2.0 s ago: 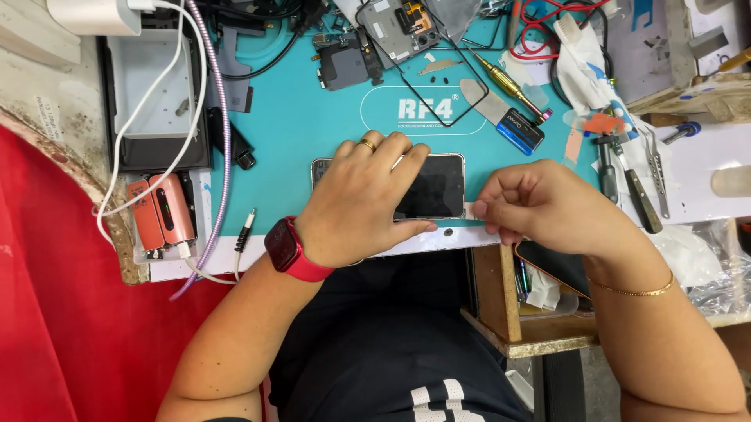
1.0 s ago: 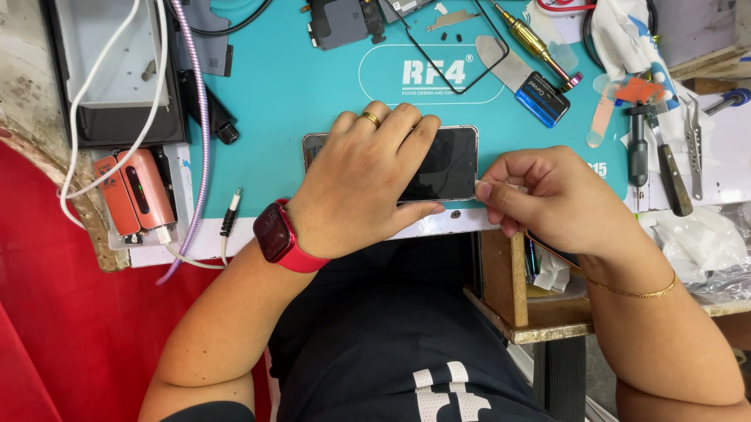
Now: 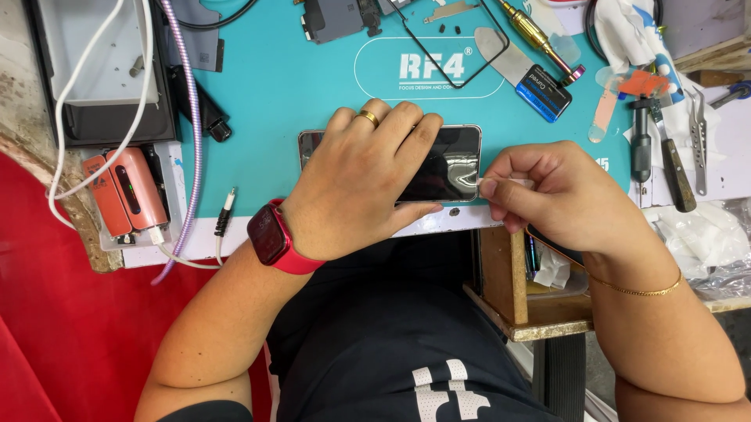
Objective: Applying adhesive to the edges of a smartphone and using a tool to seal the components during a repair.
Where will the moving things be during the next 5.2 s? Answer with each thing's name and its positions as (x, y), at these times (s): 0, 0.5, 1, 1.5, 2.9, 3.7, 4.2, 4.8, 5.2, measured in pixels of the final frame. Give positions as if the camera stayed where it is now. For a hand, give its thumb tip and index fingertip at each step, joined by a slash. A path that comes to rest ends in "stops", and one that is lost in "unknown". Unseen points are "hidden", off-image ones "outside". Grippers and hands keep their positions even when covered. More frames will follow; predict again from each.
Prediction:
right hand: (482, 185)/(492, 206) (487, 190)/(485, 204) (494, 186)/(491, 200) (484, 191)/(488, 212) (489, 197)/(487, 213) (487, 189)/(487, 203) (494, 186)/(493, 199) (487, 186)/(494, 204) (506, 171)/(501, 183)

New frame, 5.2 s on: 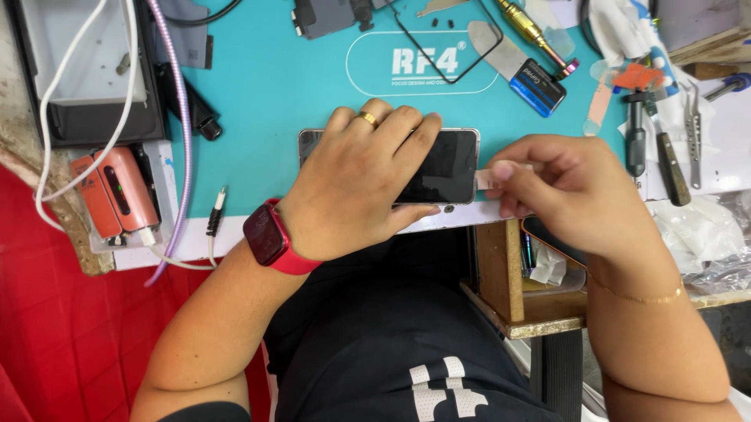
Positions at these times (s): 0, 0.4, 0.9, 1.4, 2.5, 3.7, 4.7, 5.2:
black smartphone: (388, 166) (382, 152) (384, 153) (383, 155) (383, 156) (386, 160) (389, 164) (390, 165)
thin pinkish pry strip: (499, 177) (505, 162) (505, 162) (505, 162) (505, 162) (498, 177) stops
translucent squeeze bottle with nozzle: hidden outside (686, 154) (599, 119) hidden (731, 127) stops
left hand: (440, 214)/(430, 122) (434, 201)/(429, 106) (434, 202)/(430, 109) (435, 204)/(427, 114) (440, 207)/(426, 117) (441, 209)/(429, 120) (441, 213)/(434, 124) (441, 215)/(435, 124)
right hand: (501, 167)/(496, 180) outside (678, 144)/(718, 107) (627, 107)/(580, 92) unknown

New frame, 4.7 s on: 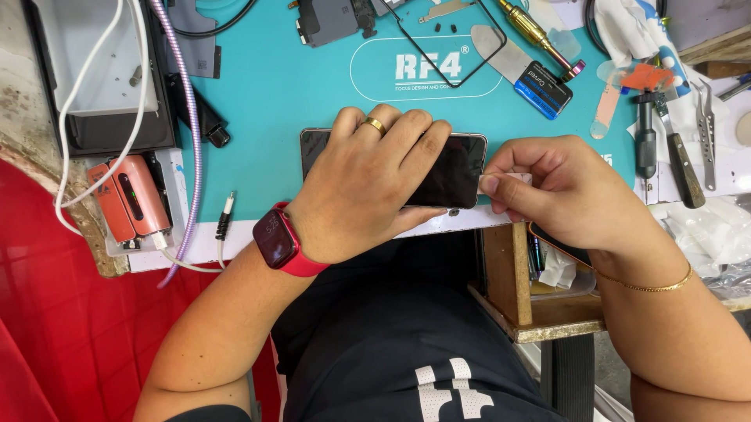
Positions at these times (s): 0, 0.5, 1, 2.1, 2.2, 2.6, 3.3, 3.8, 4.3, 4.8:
right hand: (484, 183)/(488, 198) (485, 184)/(490, 201) (485, 185)/(491, 204) (485, 184)/(490, 201) (486, 184)/(491, 201) (488, 184)/(493, 201) (489, 182)/(494, 202) (486, 189)/(496, 215) (486, 183)/(493, 202) (488, 184)/(494, 200)

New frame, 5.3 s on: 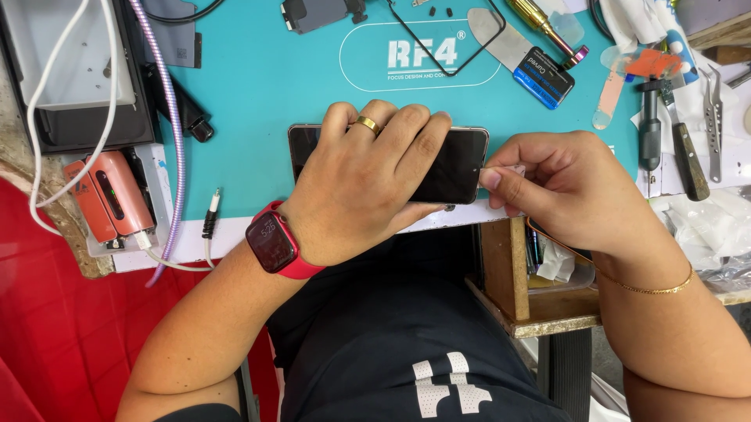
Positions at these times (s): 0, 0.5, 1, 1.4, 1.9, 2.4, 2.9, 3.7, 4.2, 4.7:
translucent squeeze bottle with nozzle: (747, 118) (747, 118) (747, 118) (747, 118) (747, 118) outside (632, 161) outside outside outside
right hand: (484, 177)/(489, 194) (487, 175)/(491, 192) (487, 171)/(490, 187) (490, 168)/(494, 184) outside/(735, 168) outside (633, 130)/(598, 111) outside unknown

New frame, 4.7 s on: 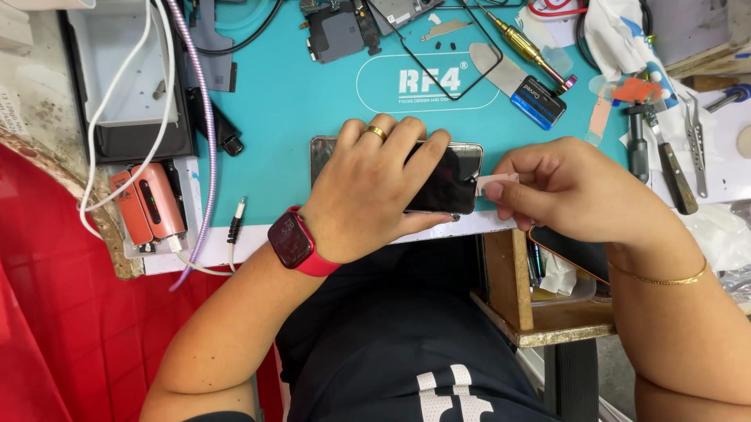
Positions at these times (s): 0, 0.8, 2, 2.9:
right hand: (487, 187)/(501, 218) (482, 185)/(492, 210) (482, 182)/(488, 200) (481, 186)/(488, 201)

